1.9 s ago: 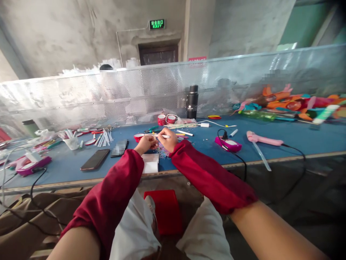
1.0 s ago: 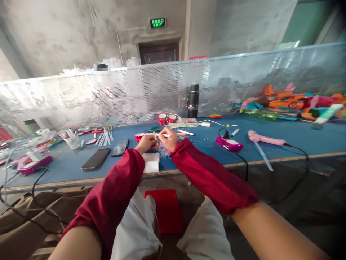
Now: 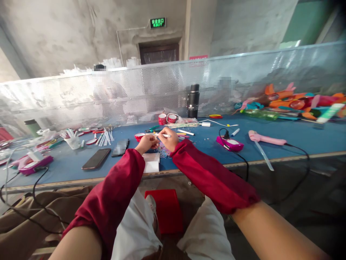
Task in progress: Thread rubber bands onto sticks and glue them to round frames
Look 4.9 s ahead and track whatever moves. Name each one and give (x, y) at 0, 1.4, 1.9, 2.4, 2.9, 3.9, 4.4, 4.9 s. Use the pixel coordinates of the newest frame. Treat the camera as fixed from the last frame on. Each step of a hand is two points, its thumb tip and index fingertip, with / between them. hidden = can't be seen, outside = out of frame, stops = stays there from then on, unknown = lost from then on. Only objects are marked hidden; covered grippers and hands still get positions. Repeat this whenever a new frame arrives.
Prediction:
white pen-shaped tool: (164, 135) (165, 136) (165, 135) (165, 135) (165, 136) (167, 132) (170, 129) (167, 132)
right hand: (160, 134)/(162, 136) (162, 134)/(162, 136) (162, 134)/(163, 136) (161, 134)/(162, 136) (161, 134)/(162, 136) (159, 134)/(162, 132) (165, 127)/(162, 128) (163, 131)/(164, 133)

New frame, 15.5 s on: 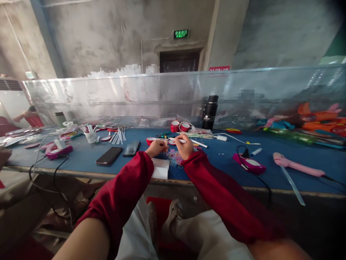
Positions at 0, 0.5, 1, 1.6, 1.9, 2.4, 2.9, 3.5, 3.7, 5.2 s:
white pen-shaped tool: (181, 141) (183, 140) (183, 141) (182, 141) (182, 141) (181, 140) (187, 139) (198, 139) (200, 140) (189, 142)
small wooden stick: (166, 142) (167, 141) (167, 141) (167, 142) (167, 142) (168, 142) (167, 142) (172, 131) (169, 136) (173, 139)
left hand: (171, 147)/(166, 150) (173, 147)/(167, 150) (174, 148)/(168, 151) (173, 149)/(167, 151) (173, 149)/(167, 151) (173, 148)/(167, 151) (173, 148)/(167, 151) (177, 137)/(174, 139) (176, 141)/(173, 144) (177, 146)/(175, 148)
right hand: (176, 139)/(176, 141) (185, 129)/(183, 136) unknown

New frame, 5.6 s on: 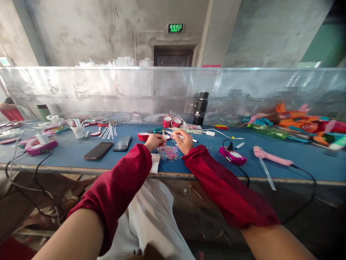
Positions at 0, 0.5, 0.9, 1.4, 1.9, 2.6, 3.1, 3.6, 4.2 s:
white pen-shaped tool: (180, 136) (178, 137) (178, 137) (178, 137) (179, 136) (180, 136) (179, 137) (180, 136) (191, 134)
right hand: (174, 134)/(172, 136) (173, 134)/(172, 136) (173, 134)/(172, 136) (173, 134)/(172, 137) (173, 134)/(172, 136) (174, 134)/(173, 136) (173, 134)/(172, 136) (173, 134)/(173, 136) (184, 131)/(182, 130)

